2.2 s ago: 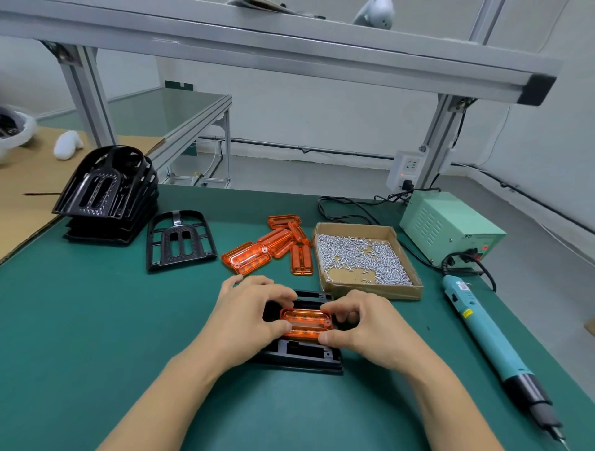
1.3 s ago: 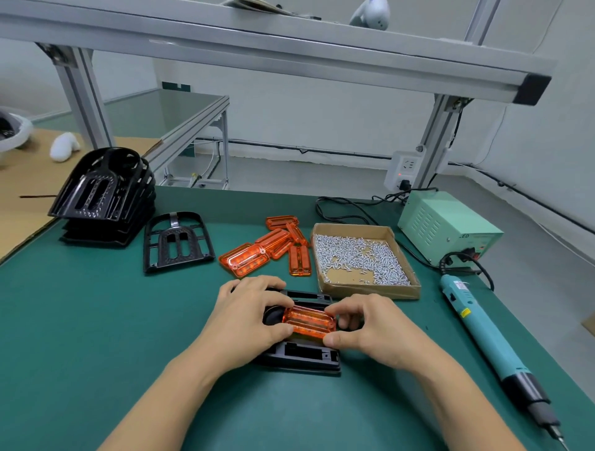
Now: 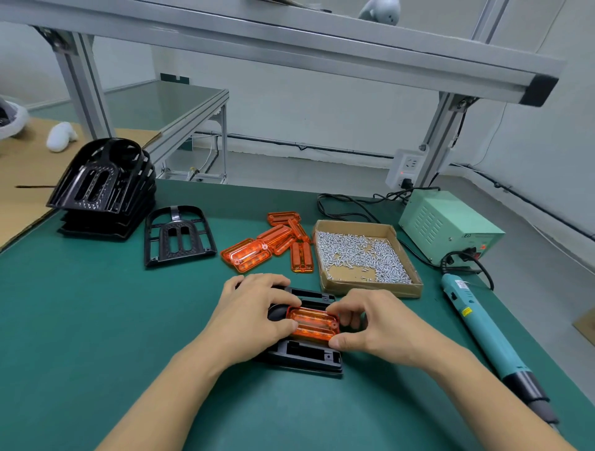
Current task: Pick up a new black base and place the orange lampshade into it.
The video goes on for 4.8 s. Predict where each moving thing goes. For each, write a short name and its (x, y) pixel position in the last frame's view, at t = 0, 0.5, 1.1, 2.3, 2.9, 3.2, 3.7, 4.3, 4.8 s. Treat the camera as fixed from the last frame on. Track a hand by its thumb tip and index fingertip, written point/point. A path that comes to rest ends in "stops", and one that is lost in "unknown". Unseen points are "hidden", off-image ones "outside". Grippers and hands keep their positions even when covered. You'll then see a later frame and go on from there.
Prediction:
orange lampshade: (312, 325) (311, 322) (311, 324) (310, 303) (303, 322) (301, 323) (304, 323) (314, 328) (314, 326)
black plastic base: (287, 342) (287, 339) (284, 338) (284, 331) (280, 330) (281, 332) (281, 330) (278, 324) (278, 325)
left hand: (301, 315)/(306, 294) (307, 320)/(304, 293) (298, 319)/(302, 292) (277, 320)/(285, 281) (263, 307)/(285, 287) (283, 309)/(293, 289) (285, 310)/(293, 290) (314, 313)/(334, 307) (313, 313)/(332, 305)
right hand: (325, 339)/(320, 311) (322, 333)/(316, 302) (324, 333)/(317, 302) (324, 318)/(317, 282) (314, 333)/(303, 297) (312, 332)/(303, 296) (322, 328)/(313, 295) (353, 322)/(312, 306) (359, 325)/(324, 294)

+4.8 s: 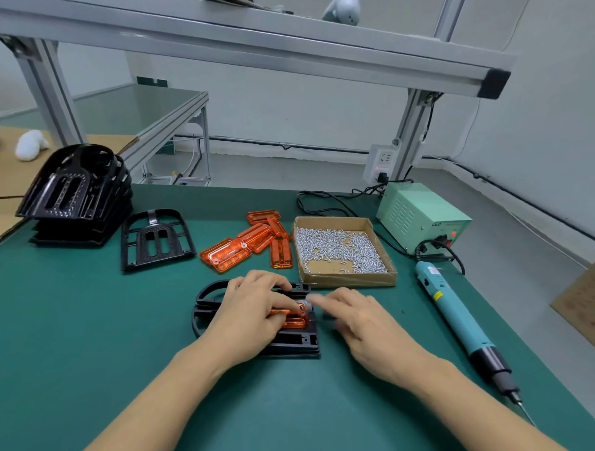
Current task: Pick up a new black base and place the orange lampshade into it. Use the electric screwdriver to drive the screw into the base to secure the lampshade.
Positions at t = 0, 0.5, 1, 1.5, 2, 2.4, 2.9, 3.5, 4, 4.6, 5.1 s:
teal electric screwdriver: (463, 324) (463, 326) (483, 308) (560, 219) (531, 221) (535, 234) (512, 228) (470, 222) (464, 220) (474, 233) (466, 236)
small silver screw: hidden hidden hidden hidden hidden hidden (311, 275) (307, 282) (307, 285) (311, 292) (310, 296)
left hand: (291, 306)/(309, 297) (292, 304)/(306, 296) (291, 302)/(306, 296) (340, 256)/(346, 256) (337, 259)/(338, 260) (341, 243)/(350, 244) (309, 288)/(314, 278) (311, 295)/(318, 283) (309, 297)/(315, 286) (312, 306)/(318, 292) (313, 306)/(316, 291)
right hand: (336, 315)/(301, 288) (429, 308)/(458, 276) (450, 302)/(453, 301) (493, 202)/(501, 179) (463, 214)/(473, 197) (474, 225)/(482, 210) (472, 205)/(485, 194) (452, 190)/(466, 186) (436, 195)/(451, 186) (436, 212)/(451, 199) (425, 213)/(438, 206)

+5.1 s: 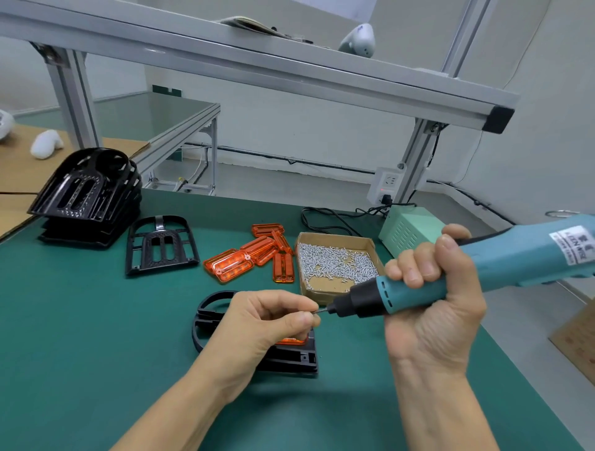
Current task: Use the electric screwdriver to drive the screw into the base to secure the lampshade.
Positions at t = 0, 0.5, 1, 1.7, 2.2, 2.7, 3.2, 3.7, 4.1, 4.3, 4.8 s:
teal electric screwdriver: (474, 268) (436, 226) (368, 229) (323, 231) (337, 231) (336, 231) (434, 247) (460, 261) (469, 268) stops
small silver screw: (314, 313) (312, 316) (298, 324) (297, 325) (298, 327) hidden hidden hidden hidden hidden hidden
left hand: (317, 324)/(320, 309) (271, 312)/(301, 312) (266, 325)/(305, 319) (268, 327)/(306, 320) (269, 327)/(305, 322) (269, 325)/(305, 324) (271, 324)/(304, 325) (312, 271)/(322, 267) (320, 263)/(325, 265) (315, 262)/(319, 263) (330, 252)/(332, 258)
right hand: (432, 241)/(445, 235) (380, 220)/(390, 214) (322, 235)/(328, 229) (282, 249)/(281, 238) (291, 249)/(300, 244) (286, 253)/(287, 233) (375, 239)/(386, 228) (406, 243)/(418, 238) (420, 249)/(434, 245) stops

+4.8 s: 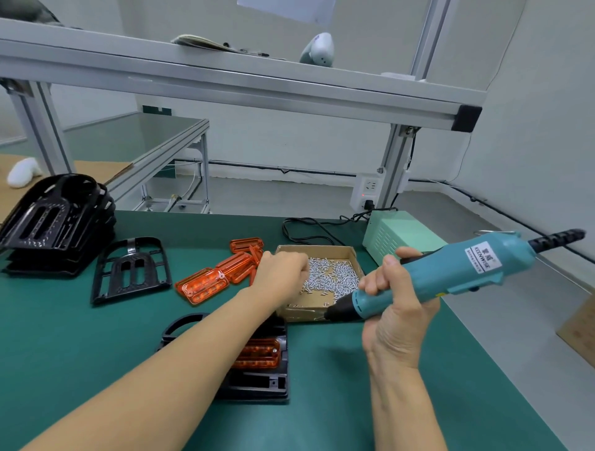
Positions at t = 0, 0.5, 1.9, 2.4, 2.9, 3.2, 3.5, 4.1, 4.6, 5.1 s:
teal electric screwdriver: (433, 276) (397, 273) (364, 276) (301, 250) (239, 243) (225, 243) (187, 245) (213, 248) (278, 209) (442, 258)
small silver screw: hidden (242, 319) (241, 323) (218, 342) (210, 349) hidden hidden hidden hidden hidden
left hand: (306, 265)/(309, 271) (244, 329)/(248, 313) (240, 328)/(248, 317) (214, 321)/(222, 302) (215, 332)/(224, 311) (215, 331)/(224, 310) (216, 335)/(228, 319) (213, 334)/(224, 313) stops
right hand: (383, 258)/(395, 254) (369, 248)/(384, 245) (347, 250)/(355, 242) (276, 242)/(287, 230) (218, 251)/(224, 240) (205, 255)/(209, 245) (172, 271)/(168, 259) (189, 271)/(204, 262) (254, 208)/(267, 199) (428, 223)/(430, 241)

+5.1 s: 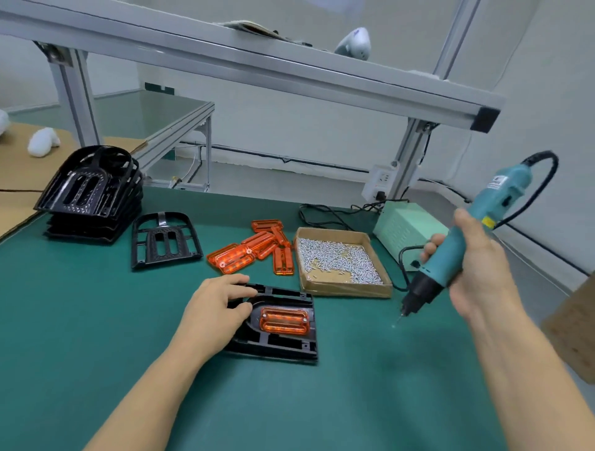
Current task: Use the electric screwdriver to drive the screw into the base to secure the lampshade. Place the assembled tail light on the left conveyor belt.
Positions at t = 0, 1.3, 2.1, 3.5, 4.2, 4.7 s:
orange lampshade: (284, 322) (284, 322) (284, 322) (163, 278) (19, 317) outside
black plastic base: (263, 323) (261, 320) (262, 322) (142, 270) outside outside
teal electric screwdriver: (467, 237) (443, 333) (439, 346) hidden hidden hidden
left hand: (247, 297)/(258, 284) (246, 300)/(256, 287) (241, 291)/(253, 278) (118, 278)/(77, 236) outside outside
right hand: (453, 209)/(453, 225) (409, 308)/(443, 315) (377, 282)/(400, 276) (109, 302)/(172, 225) (25, 294)/(23, 256) outside

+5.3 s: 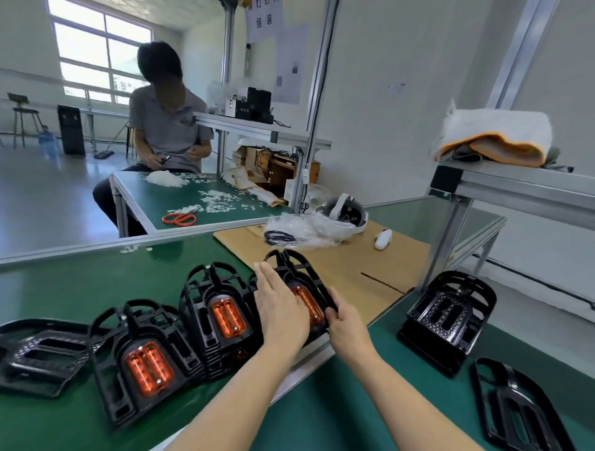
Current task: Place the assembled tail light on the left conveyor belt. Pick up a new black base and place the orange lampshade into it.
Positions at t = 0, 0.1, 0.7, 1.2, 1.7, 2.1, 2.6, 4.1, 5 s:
orange lampshade: (307, 305) (305, 303) (292, 310) (293, 310) (283, 306) (283, 306) (283, 306) hidden hidden
black plastic base: (297, 291) (296, 290) (283, 299) (284, 300) (274, 295) (274, 295) (274, 295) (274, 295) hidden
black plastic base: (519, 409) (519, 409) (519, 409) (519, 409) (519, 409) (519, 409) (519, 409) outside outside
left hand: (291, 293)/(258, 259) (289, 288)/(257, 256) (294, 301)/(264, 268) (298, 303)/(269, 269) (338, 320)/(311, 281) (407, 372)/(379, 325) (495, 431)/(487, 381) outside outside
right hand: (330, 309)/(316, 283) (325, 306)/(312, 281) (306, 314)/(298, 291) (313, 316)/(314, 285) (351, 349)/(351, 310) (431, 395)/(435, 347) (509, 420)/(551, 391) outside outside

